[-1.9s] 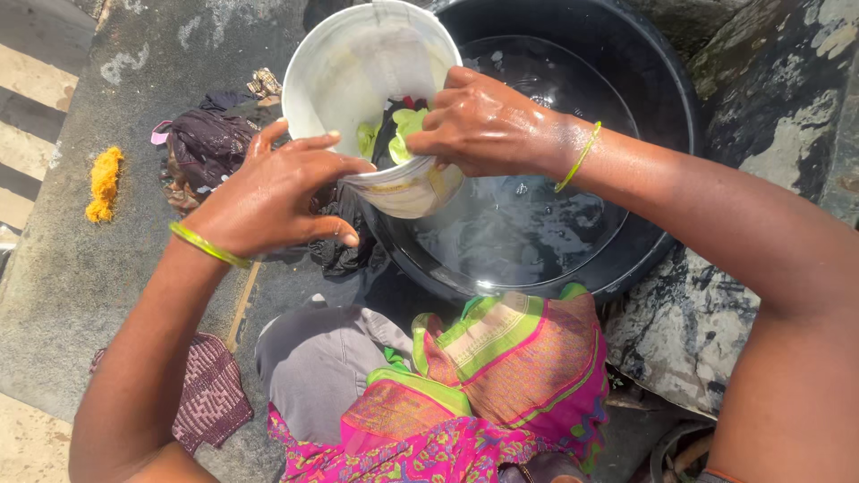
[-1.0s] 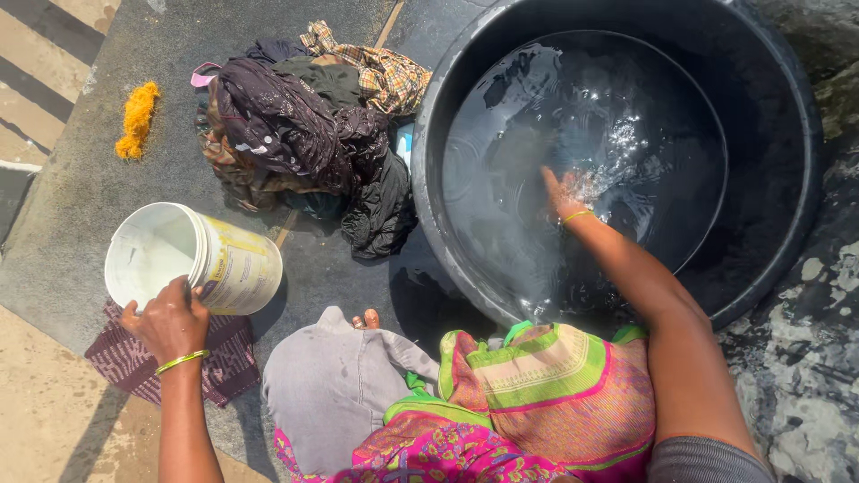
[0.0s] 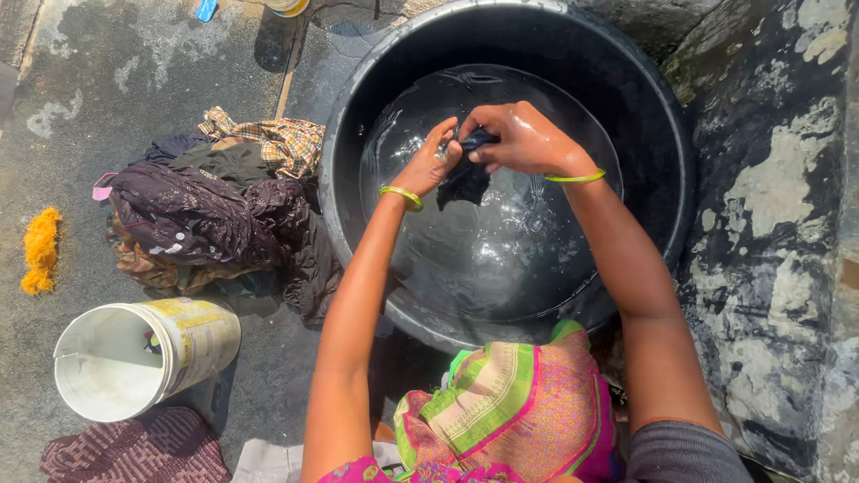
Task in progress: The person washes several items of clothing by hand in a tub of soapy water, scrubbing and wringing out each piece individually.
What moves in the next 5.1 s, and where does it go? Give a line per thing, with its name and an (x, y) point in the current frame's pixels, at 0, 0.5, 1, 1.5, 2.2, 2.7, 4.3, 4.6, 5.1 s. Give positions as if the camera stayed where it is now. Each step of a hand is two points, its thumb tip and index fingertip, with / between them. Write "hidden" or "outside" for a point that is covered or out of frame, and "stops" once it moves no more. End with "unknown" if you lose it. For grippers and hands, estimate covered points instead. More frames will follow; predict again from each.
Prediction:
small dark teal cloth: (468, 168) (441, 119) hidden hidden (37, 322) (172, 355) stops
black garment: (313, 272) (313, 272) (313, 272) (313, 272) (313, 272) (313, 272) (403, 104) (484, 142) (489, 147)
left hand: (458, 144)/(454, 120) (463, 118)/(463, 126) (494, 195)/(483, 185) (468, 166)/(466, 133) (64, 327)/outside (292, 271)/(277, 260) unknown
right hand: (472, 157)/(468, 140) (491, 155)/(470, 143) (482, 162)/(460, 141) (478, 171)/(484, 156) (425, 196)/(413, 167) (433, 205)/(424, 186) (426, 132)/(436, 131) (575, 101)/(598, 78) (492, 198)/(498, 158)

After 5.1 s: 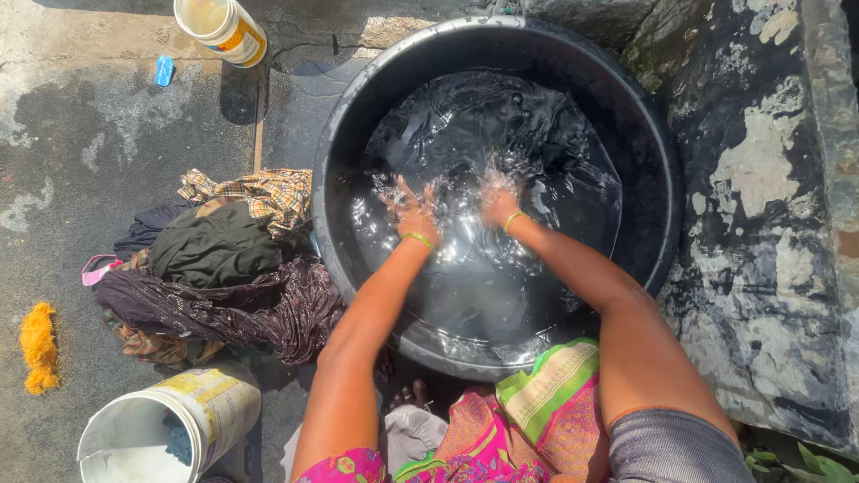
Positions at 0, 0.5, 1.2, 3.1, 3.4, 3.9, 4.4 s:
black garment: (463, 168) (453, 176) (448, 191) (465, 118) (434, 139) (505, 155) (512, 175)
left hand: (436, 224)/(432, 186) (407, 175)/(393, 159) (434, 214)/(422, 151) (414, 147)/(489, 132) (386, 122)/(446, 120) (489, 148)/(517, 156) (542, 195)/(534, 172)
right hand: (475, 216)/(474, 175) (514, 171)/(507, 153) (477, 207)/(454, 143) (486, 20)/(483, 0) (462, 190)/(443, 168) (542, 135)/(513, 59) (501, 133)/(512, 112)

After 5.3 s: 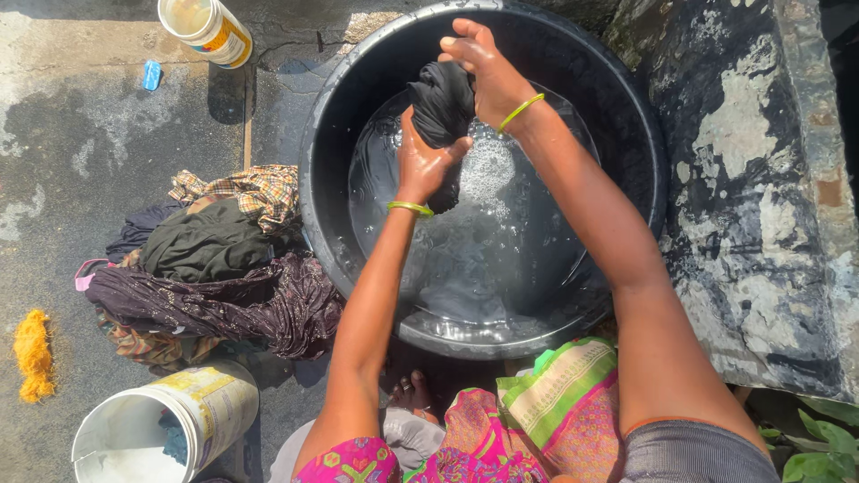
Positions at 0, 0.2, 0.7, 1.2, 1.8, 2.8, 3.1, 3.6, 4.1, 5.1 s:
black garment: (442, 121) (446, 115) (499, 156) (477, 161) (453, 120) (515, 132) (479, 140) (453, 147) (211, 258) (164, 446)
left hand: (470, 143)/(425, 100) (455, 136)/(465, 125) (484, 154)/(521, 162) (511, 160)/(497, 136) (481, 150)/(406, 102) (510, 179)/(555, 163) (509, 159)/(485, 141) (487, 163)/(456, 137) (249, 319)/(213, 277) (279, 225)/(279, 186)
right hand: (451, 49)/(457, 27) (495, 45)/(470, 1) (527, 118)/(521, 76) (452, 130)/(463, 107) (436, 85)/(460, 55) (534, 120)/(515, 50) (455, 118)/(466, 91) (432, 136)/(442, 114) (317, 228)/(293, 148) (410, 196)/(401, 179)

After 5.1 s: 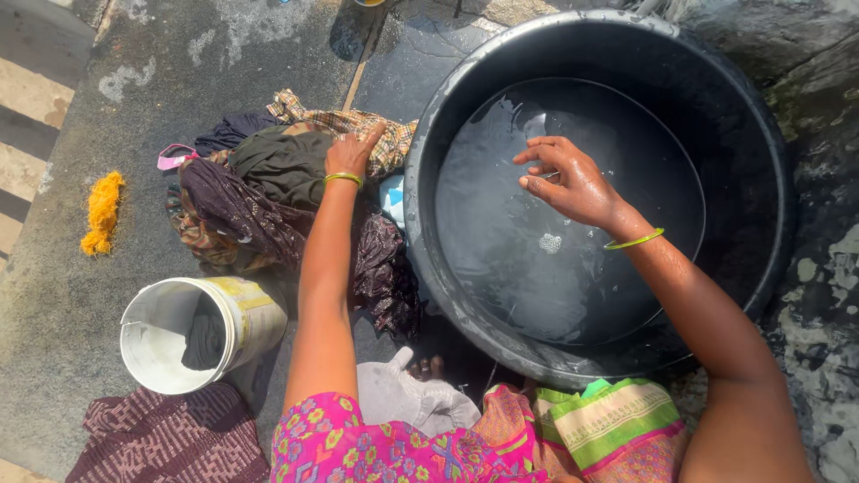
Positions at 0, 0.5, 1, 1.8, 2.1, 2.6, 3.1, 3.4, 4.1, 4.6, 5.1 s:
beige plaid shirt: (360, 137) (350, 72) (555, 94) (578, 170) (552, 174) (524, 194) (524, 262) (535, 218) (553, 210) (549, 185) (588, 118)
left hand: (363, 164)/(376, 126) (305, 20)/outside outside (538, 229)/(545, 185) (516, 240)/(516, 211) (504, 309)/(507, 285) (500, 317)/(506, 292) (516, 277)/(520, 257) (515, 192)/(516, 171) (492, 167)/(495, 157) (508, 54)/(502, 38)
right hand: (525, 181)/(519, 161) (494, 178)/(490, 148) (556, 124)/(551, 91) (550, 247)/(555, 179) (539, 229)/(549, 191) (534, 270)/(535, 263) (497, 198)/(501, 191) (563, 100)/(573, 91) (554, 161)/(534, 139) (547, 158)/(541, 142) unknown

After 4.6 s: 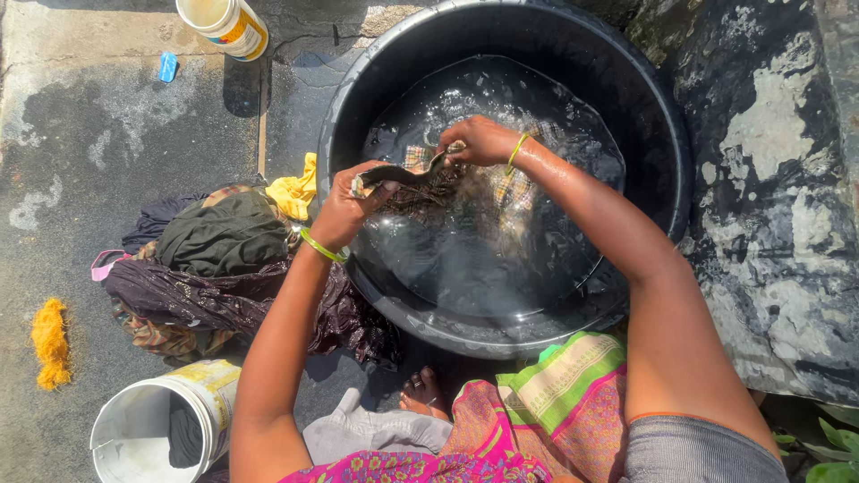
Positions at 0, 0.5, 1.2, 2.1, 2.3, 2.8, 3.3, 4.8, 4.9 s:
beige plaid shirt: (456, 188) (441, 125) (469, 216) (474, 183) (474, 159) (434, 163) (388, 157) (454, 233) (452, 233)
left hand: (393, 190)/(395, 179) (345, 93)/(341, 80) (453, 203)/(454, 175) (498, 125)/(461, 44) (477, 85)/(452, 47) (437, 46)/(395, 52) (289, 37)/(257, 38) (492, 198)/(499, 202) (494, 208)/(497, 207)

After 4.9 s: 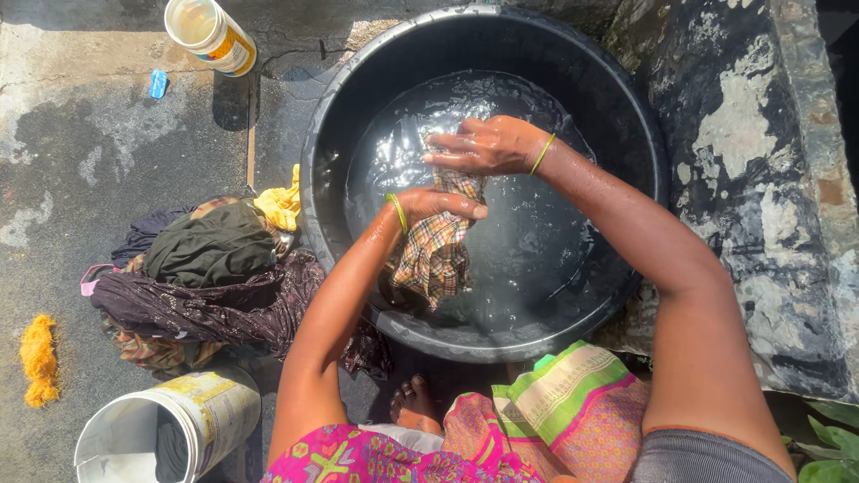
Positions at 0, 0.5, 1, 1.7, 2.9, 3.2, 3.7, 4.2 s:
beige plaid shirt: (438, 239) (385, 174) (389, 149) (410, 153) (488, 163) (482, 167) (206, 268) (177, 426)
left hand: (478, 213)/(481, 212) (454, 171)/(433, 125) (455, 156)/(470, 130) (401, 115)/(373, 88) (458, 155)/(450, 115) (449, 166)/(440, 128) (199, 299)/(193, 271) (150, 461)/(54, 468)
right hand: (465, 164)/(429, 157) (479, 140)/(476, 132) (465, 193)/(466, 187) (422, 206)/(401, 206) (450, 97)/(465, 102) (441, 112)/(456, 114) (358, 170)/(352, 132) (403, 219)/(395, 212)

